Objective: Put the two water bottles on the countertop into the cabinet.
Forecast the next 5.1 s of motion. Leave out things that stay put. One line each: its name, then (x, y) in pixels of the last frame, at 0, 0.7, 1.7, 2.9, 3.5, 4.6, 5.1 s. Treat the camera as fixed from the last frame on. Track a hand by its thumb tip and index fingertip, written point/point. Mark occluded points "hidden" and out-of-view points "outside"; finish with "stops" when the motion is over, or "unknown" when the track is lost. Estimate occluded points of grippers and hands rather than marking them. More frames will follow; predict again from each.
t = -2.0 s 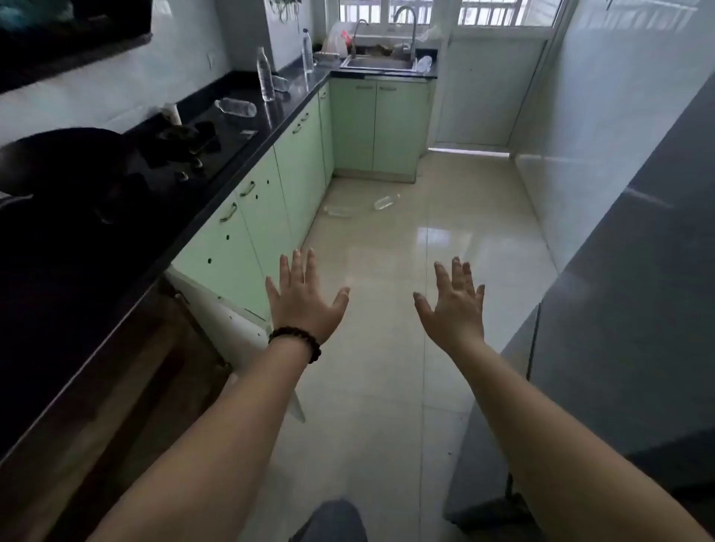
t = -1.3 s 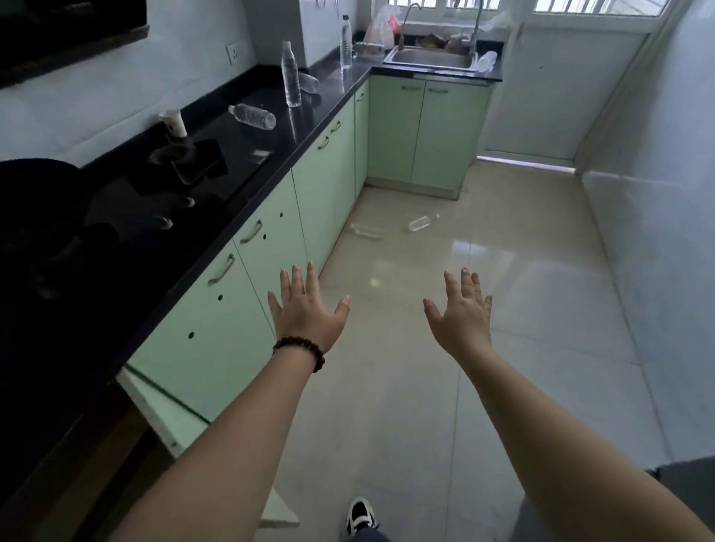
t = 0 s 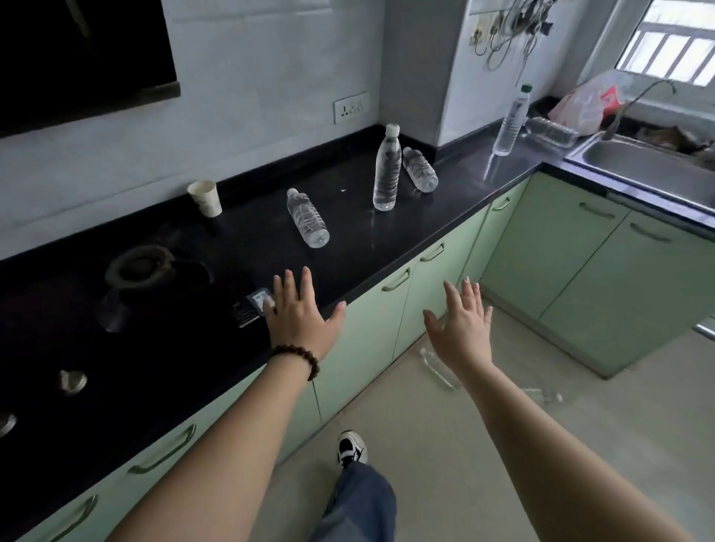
clear water bottle with white cap: (307, 218) (307, 218) (318, 216) outside hidden hidden hidden
clear water bottle with green-marked white cap: (387, 170) (387, 170) (377, 162) outside hidden hidden outside
left hand: (340, 300)/(300, 267) (335, 202)/(289, 194) (335, 212)/(307, 208) outside unknown
right hand: (427, 308)/(449, 278) (392, 207)/(406, 188) (370, 175)/(379, 163) outside unknown

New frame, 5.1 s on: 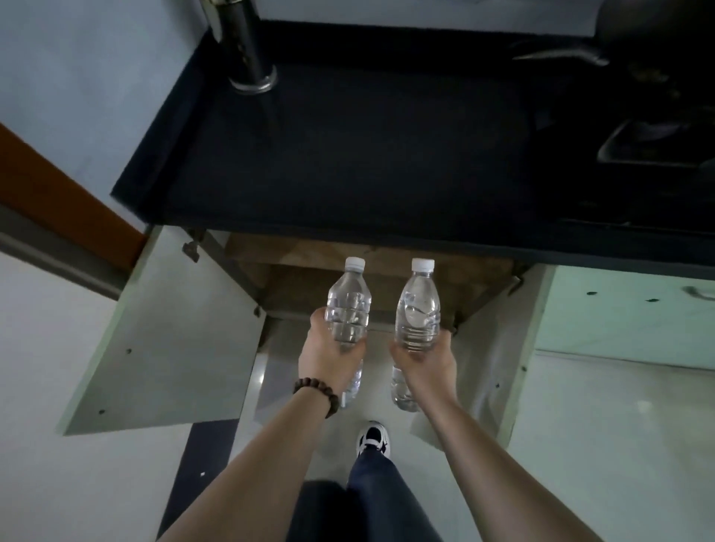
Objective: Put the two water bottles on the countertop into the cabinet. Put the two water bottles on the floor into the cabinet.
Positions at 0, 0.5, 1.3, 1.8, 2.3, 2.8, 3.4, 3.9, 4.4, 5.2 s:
clear water bottle with white cap: (347, 324) (355, 285) (380, 243) (376, 258) (378, 259) (378, 259) hidden hidden hidden hidden
clear water bottle with green-marked white cap: (417, 330) (402, 299) (398, 248) (402, 262) (404, 264) (404, 264) hidden hidden hidden hidden
left hand: (365, 336)/(336, 313) (370, 298)/(352, 281) (392, 262)/(389, 243) (381, 267)/(372, 241) (378, 302)/(370, 260) (554, 422)/(563, 354) outside outside outside outside
right hand: (393, 342)/(418, 335) (384, 301)/(403, 300) (390, 254)/(395, 254) (395, 264)/(406, 253) (397, 306)/(428, 291) (628, 509)/(684, 517) outside outside outside outside

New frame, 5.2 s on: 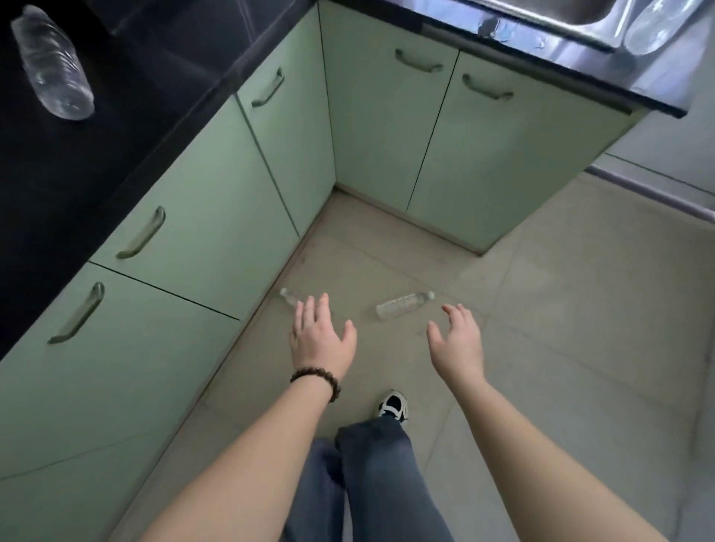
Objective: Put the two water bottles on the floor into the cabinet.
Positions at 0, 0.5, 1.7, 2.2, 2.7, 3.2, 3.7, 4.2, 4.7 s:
clear water bottle with white cap: (293, 298) (293, 298) (360, 278) (354, 247) (296, 183) (178, 324) outside hidden hidden
clear water bottle with white cap: (403, 304) (403, 304) (399, 294) (392, 259) (390, 167) (308, 239) (107, 532) outside hidden
left hand: (346, 319)/(321, 291) (330, 303)/(309, 297) (363, 292)/(350, 285) (362, 261)/(346, 257) (322, 193)/(291, 197) (219, 322)/(175, 352) outside unknown
right hand: (432, 320)/(446, 305) (394, 299)/(403, 292) (387, 293)/(413, 279) (380, 264)/(401, 248) (373, 180)/(394, 139) (296, 277)/(302, 202) outside outside unknown

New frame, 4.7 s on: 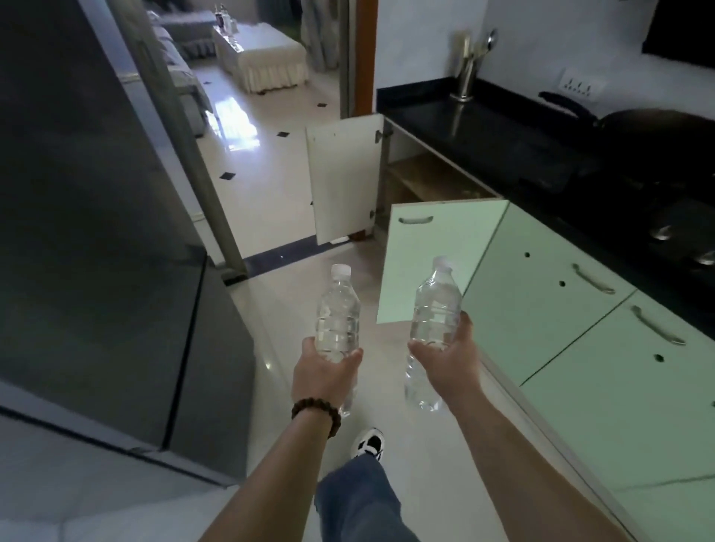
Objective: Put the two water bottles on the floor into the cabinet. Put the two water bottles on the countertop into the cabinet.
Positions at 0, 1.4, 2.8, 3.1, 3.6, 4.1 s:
clear water bottle with white cap: (337, 333) (362, 135) (444, 185) (446, 190) (432, 179) (418, 128)
clear water bottle with white cap: (432, 333) (388, 149) (469, 209) (469, 210) (457, 199) (438, 140)
left hand: (360, 349)/(334, 343) (363, 146)/(356, 144) (444, 193)/(444, 192) (446, 196)/(442, 198) (435, 183)/(439, 178) (408, 142)/(418, 138)
right hand: (409, 344)/(444, 314) (379, 150)/(400, 151) (464, 206)/(476, 210) (466, 208)/(473, 210) (456, 195)/(466, 207) (424, 147)/(444, 156)

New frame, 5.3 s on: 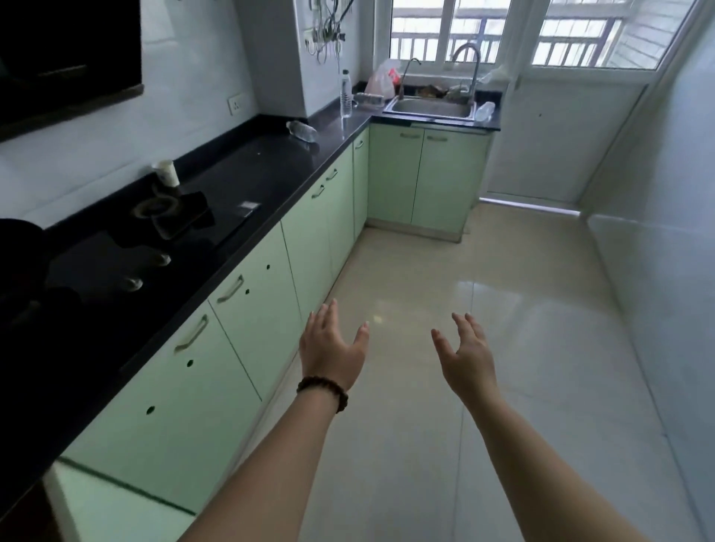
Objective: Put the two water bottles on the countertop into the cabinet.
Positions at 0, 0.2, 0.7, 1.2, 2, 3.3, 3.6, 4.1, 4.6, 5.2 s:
clear ribbed water bottle with white cap: (303, 132) (303, 132) (303, 132) (303, 132) (303, 132) (316, 110) (323, 108) (326, 113) (367, 150) (458, 227)
clear water bottle with green cap: (346, 95) (346, 95) (346, 95) (346, 95) (346, 95) (346, 92) (343, 94) (334, 103) (343, 138) (400, 211)
left hand: (363, 323)/(331, 299) (374, 278)/(343, 262) (357, 192)/(336, 187) (348, 150)/(331, 148) (334, 116)/(316, 118) (326, 114)/(314, 114) (332, 111)/(321, 112) (332, 115)/(324, 116) (368, 149)/(369, 154) (447, 219)/(466, 233)
right hand: (435, 331)/(455, 313) (431, 280)/(447, 266) (396, 194)/(407, 188) (382, 149)/(391, 146) (363, 109)/(365, 107) (342, 94)/(351, 86) (341, 95)/(344, 90) (335, 103)/(334, 97) (353, 137)/(342, 131) (417, 207)/(397, 203)

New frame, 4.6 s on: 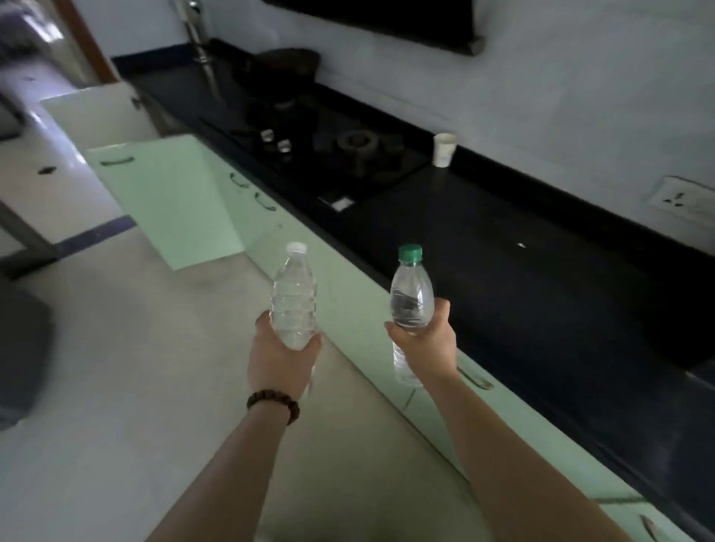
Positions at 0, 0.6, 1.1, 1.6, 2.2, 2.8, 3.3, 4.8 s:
clear ribbed water bottle with white cap: (294, 313) outside outside outside (3, 106) (99, 104) (164, 130) (186, 135)
clear water bottle with green cap: (411, 314) (117, 294) (77, 196) (26, 145) (42, 111) (115, 116) (173, 142) (189, 137)
left hand: (316, 332)/(280, 313) (31, 337)/outside (6, 225)/outside outside (10, 115)/(2, 109) (97, 112)/(99, 106) (161, 136)/(165, 131) (177, 143)/(186, 135)
right hand: (388, 325)/(419, 308) (91, 309)/(122, 284) (55, 202)/(83, 190) (2, 145)/(31, 138) (24, 107)/(46, 108) (108, 112)/(120, 115) (166, 137)/(176, 140) (180, 132)/(195, 136)

